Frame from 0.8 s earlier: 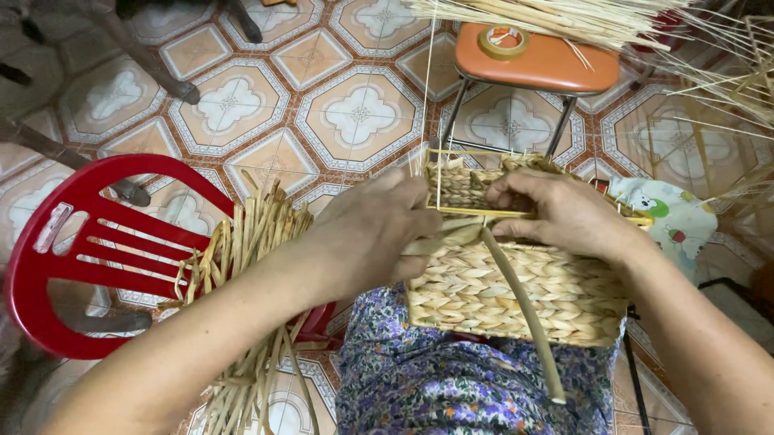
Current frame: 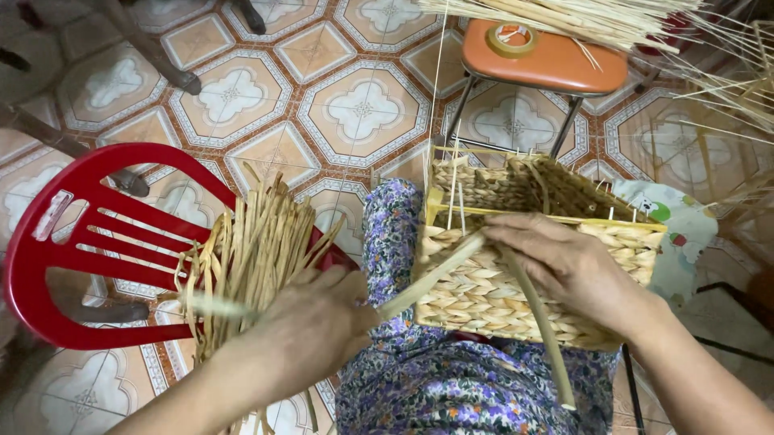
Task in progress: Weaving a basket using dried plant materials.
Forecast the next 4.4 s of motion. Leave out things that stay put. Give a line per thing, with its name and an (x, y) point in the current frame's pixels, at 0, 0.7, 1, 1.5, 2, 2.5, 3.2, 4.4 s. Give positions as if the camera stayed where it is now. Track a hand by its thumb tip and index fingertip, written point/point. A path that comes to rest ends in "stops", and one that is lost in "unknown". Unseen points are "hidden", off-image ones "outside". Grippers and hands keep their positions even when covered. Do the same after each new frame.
dried flat weaving strand: (393, 304) (422, 203) (379, 217) (394, 228) (406, 228) (448, 223) (435, 235) (448, 244)
long greenish dried weaving strand: (543, 324) (404, 322) (420, 281) (430, 273) (272, 219) (264, 117) (412, 194) (251, 197)
left hand: (373, 331)/(374, 321) (460, 257)/(469, 240) (443, 243)/(438, 204) (431, 259)/(416, 230) (391, 251)/(405, 245) (409, 240)/(424, 198) (426, 235)/(420, 242) (448, 268)/(453, 262)
right hand: (506, 265)/(488, 230) (477, 223)/(477, 215) (471, 225)/(469, 211) (476, 222)/(479, 213) (456, 259)/(448, 226) (454, 235)/(459, 220) (458, 229)/(461, 227) (466, 226)/(466, 218)

